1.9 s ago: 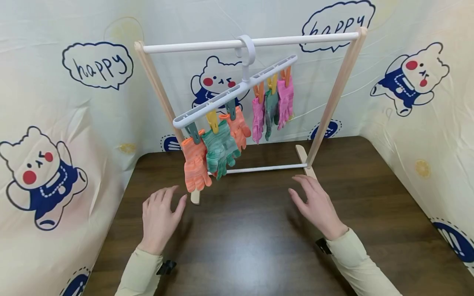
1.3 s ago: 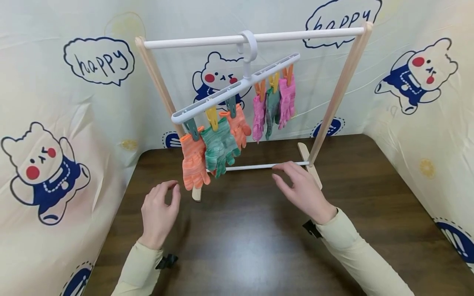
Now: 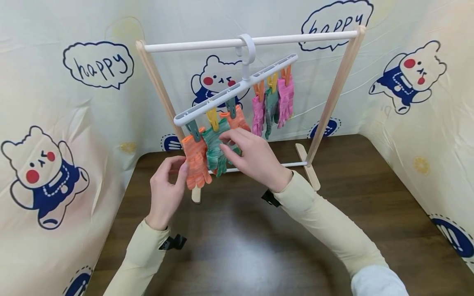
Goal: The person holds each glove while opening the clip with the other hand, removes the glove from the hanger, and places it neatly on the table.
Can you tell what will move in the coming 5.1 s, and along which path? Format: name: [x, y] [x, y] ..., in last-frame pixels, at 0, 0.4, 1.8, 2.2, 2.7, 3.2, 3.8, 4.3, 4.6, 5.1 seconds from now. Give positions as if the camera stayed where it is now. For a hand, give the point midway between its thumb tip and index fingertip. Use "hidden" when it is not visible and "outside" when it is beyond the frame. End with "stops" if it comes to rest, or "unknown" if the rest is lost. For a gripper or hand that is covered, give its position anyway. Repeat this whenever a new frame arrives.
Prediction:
orange knit glove: [196, 160] [194, 160] [193, 168] [195, 171] [194, 170] [195, 168] [195, 168] [198, 169] [198, 170] [198, 174]
left hand: [179, 161] [184, 153] [183, 146] [180, 146] [181, 148] [183, 149] [183, 151] [185, 153] [184, 155] [187, 161]
right hand: [213, 145] [201, 136] [190, 131] [184, 127] [179, 123] [180, 122] stops

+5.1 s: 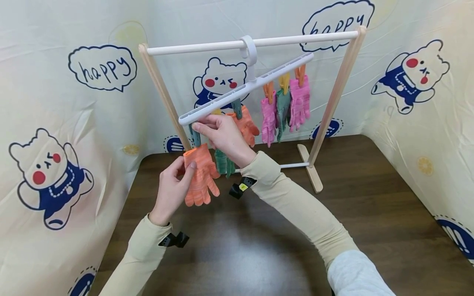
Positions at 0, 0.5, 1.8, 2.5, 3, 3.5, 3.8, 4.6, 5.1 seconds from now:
orange knit glove: [201, 175] [201, 179] [196, 183] [190, 185] [184, 187] [174, 183] [166, 181] [171, 172] [186, 188]
left hand: [189, 162] [189, 165] [185, 169] [180, 173] [174, 176] [163, 177] [153, 174] [160, 177] [176, 193]
right hand: [185, 123] [185, 125] [202, 126] [232, 149] [245, 160] [253, 168] [256, 172] [257, 175] [259, 176]

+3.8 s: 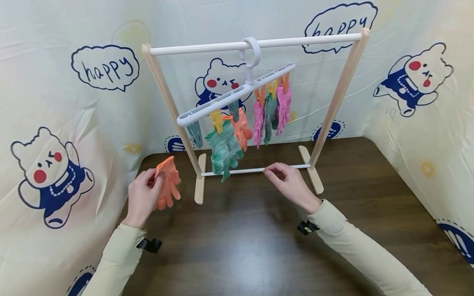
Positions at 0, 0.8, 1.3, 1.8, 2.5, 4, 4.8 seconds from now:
orange knit glove: [167, 182] [173, 172] [188, 188] [169, 191] [154, 196] stops
left hand: [155, 174] [161, 177] [177, 193] [173, 203] [169, 204] [186, 178] [194, 163]
right hand: [257, 173] [258, 176] [260, 177] [260, 178] [261, 179] [247, 157] [233, 135]

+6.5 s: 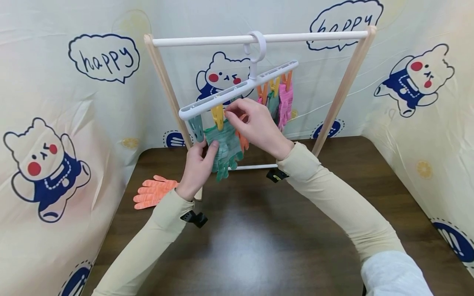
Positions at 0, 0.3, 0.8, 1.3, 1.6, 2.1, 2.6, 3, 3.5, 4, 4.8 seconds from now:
green knit glove: [225, 148] [225, 153] [226, 156] [226, 156] [226, 156] [223, 161] [220, 166] [218, 169] [215, 170] [212, 167] [224, 169]
left hand: [211, 140] [208, 141] [208, 141] [209, 143] [209, 143] [209, 150] [207, 153] [204, 156] [202, 160] [200, 164] [213, 170]
right hand: [219, 114] [215, 113] [209, 109] [209, 109] [208, 108] [208, 107] [207, 108] [208, 109] [213, 112] [233, 122] [268, 137]

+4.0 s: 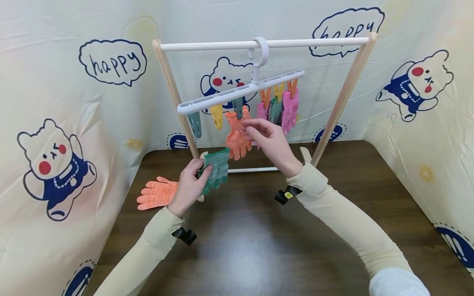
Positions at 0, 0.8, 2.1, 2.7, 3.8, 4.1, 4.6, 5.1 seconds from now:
green knit glove: [216, 169] [228, 171] [239, 190] stops
left hand: [204, 166] [216, 172] [238, 200] [231, 194] [231, 194] [233, 184] [227, 167] [217, 150]
right hand: [237, 125] [271, 140] [278, 153] [281, 154] [278, 152] [274, 148] [267, 136] [255, 125]

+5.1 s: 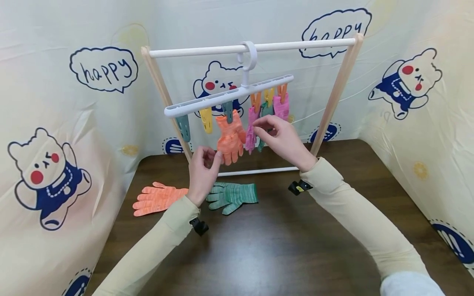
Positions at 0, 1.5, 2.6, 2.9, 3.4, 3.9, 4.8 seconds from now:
orange knit glove: [231, 138] [233, 139] [233, 142] [233, 144] [232, 145] [230, 151] [229, 157]
left hand: [211, 153] [221, 133] [220, 136] [219, 138] [219, 140] [218, 146] [217, 155]
right hand: [247, 127] [222, 107] stops

